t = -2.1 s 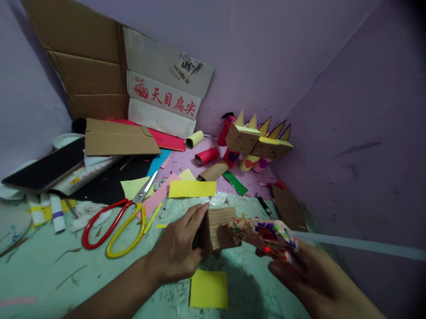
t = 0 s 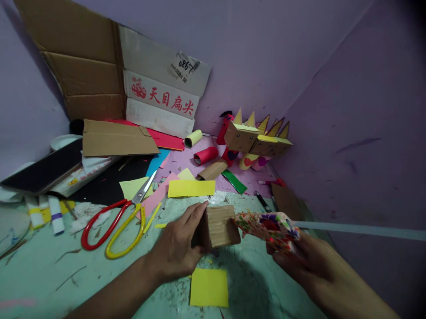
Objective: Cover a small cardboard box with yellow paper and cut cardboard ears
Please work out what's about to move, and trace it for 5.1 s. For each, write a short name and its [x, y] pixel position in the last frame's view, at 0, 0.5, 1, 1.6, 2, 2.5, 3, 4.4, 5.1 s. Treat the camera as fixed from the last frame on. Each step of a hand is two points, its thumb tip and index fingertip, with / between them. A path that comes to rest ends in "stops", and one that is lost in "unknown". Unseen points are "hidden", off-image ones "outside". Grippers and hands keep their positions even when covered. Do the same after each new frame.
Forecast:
small cardboard box: [220, 227] [216, 220] [216, 229] [216, 229] [216, 229] [216, 229] [216, 229] [218, 227] [226, 235]
colorful patterned glue gun: [270, 229] [277, 202] [245, 204] [240, 201] stops
small yellow paper rectangle: [209, 288] [209, 288] [209, 288] [217, 291] [227, 230] [221, 222] [221, 223] [221, 218] [228, 229]
left hand: [203, 245]/[208, 202] [205, 242]/[201, 196] [190, 260]/[189, 262] [204, 299]/[204, 298] [222, 229]/[208, 237] [217, 217]/[203, 229] [215, 216]/[200, 228] [221, 248]/[242, 227] [205, 232]/[201, 189]
right hand: [271, 248]/[261, 241] [275, 218]/[271, 220] [255, 213]/[253, 212] [232, 297]/[234, 290] [244, 229]/[250, 236] [232, 215]/[240, 223] [232, 215]/[243, 223] [233, 223]/[244, 227] [250, 234]/[251, 219]

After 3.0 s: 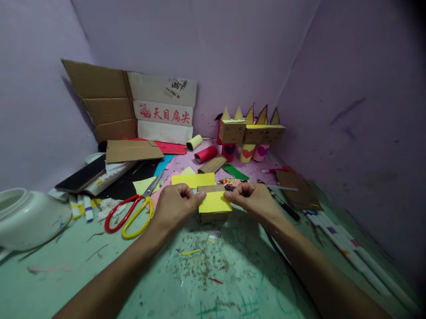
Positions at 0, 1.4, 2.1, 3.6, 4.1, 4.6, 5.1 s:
small cardboard box: [214, 214] [216, 208] [217, 207] [212, 206] [206, 194] [213, 200] [213, 209]
small yellow paper rectangle: [215, 202] [219, 199] [219, 201] [213, 203] [209, 188] [216, 187] [213, 196]
left hand: [205, 192]/[193, 204] [215, 222]/[232, 200] [197, 206]/[192, 171] [209, 223]/[202, 185] [208, 211]/[190, 180] [209, 229]/[218, 210] [185, 192]/[185, 170]
right hand: [224, 192]/[235, 200] [229, 203]/[236, 202] [235, 202]/[234, 187] [228, 212]/[222, 211] [220, 216]/[223, 213] [214, 216]/[222, 186] [219, 228]/[217, 189]

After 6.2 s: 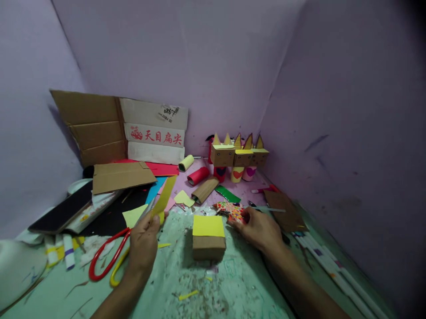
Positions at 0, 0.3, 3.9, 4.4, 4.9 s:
small cardboard box: [209, 239] [209, 239] [216, 251] [217, 252] [211, 242]
long yellow paper strip: [164, 198] [169, 198] [176, 217] stops
left hand: [161, 212]/[164, 206] [157, 214]/[159, 203] [196, 260]/[198, 219] [196, 260]/[199, 219] [204, 255]/[193, 215]

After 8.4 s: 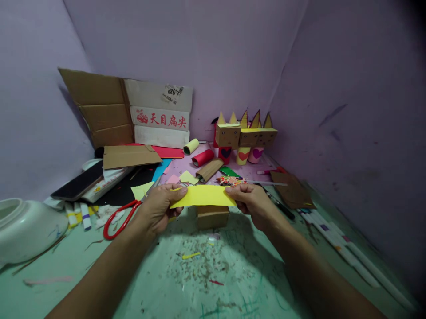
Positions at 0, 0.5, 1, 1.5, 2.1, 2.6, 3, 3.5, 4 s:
small cardboard box: [212, 215] [212, 215] [212, 215] [212, 215] [212, 215] [212, 215] [212, 215] [214, 206] [212, 213]
long yellow paper strip: [202, 196] [200, 201] [200, 202] [200, 205] [199, 206] [200, 208] [207, 203] [207, 197] [207, 211]
left hand: [190, 189]/[184, 190] [190, 195]/[181, 198] [190, 196]/[181, 198] [192, 201]/[180, 200] [187, 204]/[180, 205] [186, 208]/[180, 208] [197, 204]/[207, 188] [201, 192]/[209, 172] [195, 224]/[208, 193]
right hand: [224, 189]/[238, 201] [221, 194]/[233, 203] [220, 196]/[233, 204] [220, 198]/[233, 206] [220, 198]/[233, 206] [224, 190]/[237, 205] [236, 201]/[229, 179] [222, 216]/[221, 183] [223, 218]/[218, 184]

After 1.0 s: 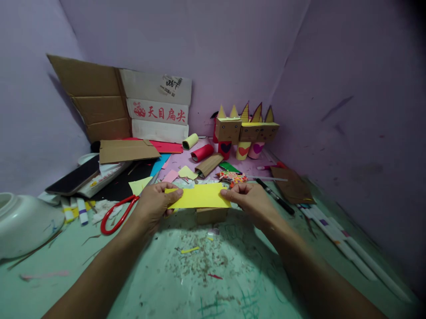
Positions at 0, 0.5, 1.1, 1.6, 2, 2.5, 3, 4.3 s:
small cardboard box: [212, 214] [212, 214] [212, 214] [212, 214] [212, 214] [213, 201] [211, 209] [219, 193]
small yellow paper rectangle: [208, 188] [208, 188] [208, 188] [208, 188] [208, 188] hidden hidden [226, 164]
long yellow paper strip: [199, 197] [198, 200] [198, 201] [199, 202] [209, 196] [208, 190] [209, 204] [212, 169]
left hand: [189, 191]/[180, 193] [191, 196]/[179, 195] [186, 199]/[179, 200] [184, 203]/[179, 203] [196, 198]/[206, 183] [200, 186]/[208, 166] [193, 219]/[208, 188] [200, 210]/[189, 189]
right hand: [219, 191]/[232, 199] [219, 193]/[233, 201] [219, 193]/[232, 201] [224, 185]/[237, 200] [236, 196]/[229, 174] [221, 211]/[221, 177] [222, 213]/[218, 179] [233, 184]/[227, 170]

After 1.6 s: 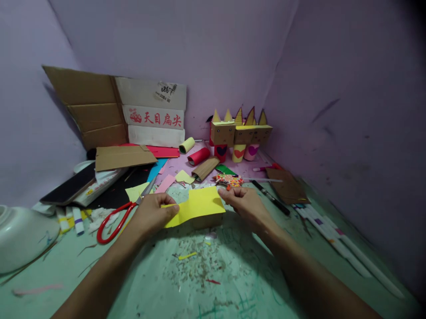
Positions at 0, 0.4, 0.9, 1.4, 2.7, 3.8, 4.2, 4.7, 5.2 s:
small cardboard box: [206, 218] [206, 218] [216, 201] [213, 208] [217, 192] [218, 186] [231, 179] [234, 184] [246, 181]
small yellow paper rectangle: [203, 191] [203, 191] hidden hidden [220, 169] [230, 176] [240, 170] [252, 171] [264, 167]
long yellow paper strip: [196, 207] [204, 201] [204, 195] [204, 209] [207, 174] [212, 191] [222, 177] [232, 168] [237, 166]
red and yellow scissors: [125, 216] [125, 216] [125, 216] [125, 216] [125, 216] [125, 216] [140, 205] [159, 200] hidden
left hand: [181, 208]/[175, 209] [191, 204]/[201, 188] [195, 192]/[203, 172] [190, 224]/[204, 192] [196, 215]/[185, 194] [156, 205]/[162, 193] [126, 210]/[136, 197] [163, 195]/[163, 190] unknown
right hand: [219, 189]/[232, 204] [231, 200]/[224, 177] [217, 216]/[216, 182] [218, 217]/[213, 183] [227, 188]/[222, 174] [227, 182]/[220, 176] [233, 175]/[229, 167] [243, 171]/[235, 168] [246, 174]/[253, 162]

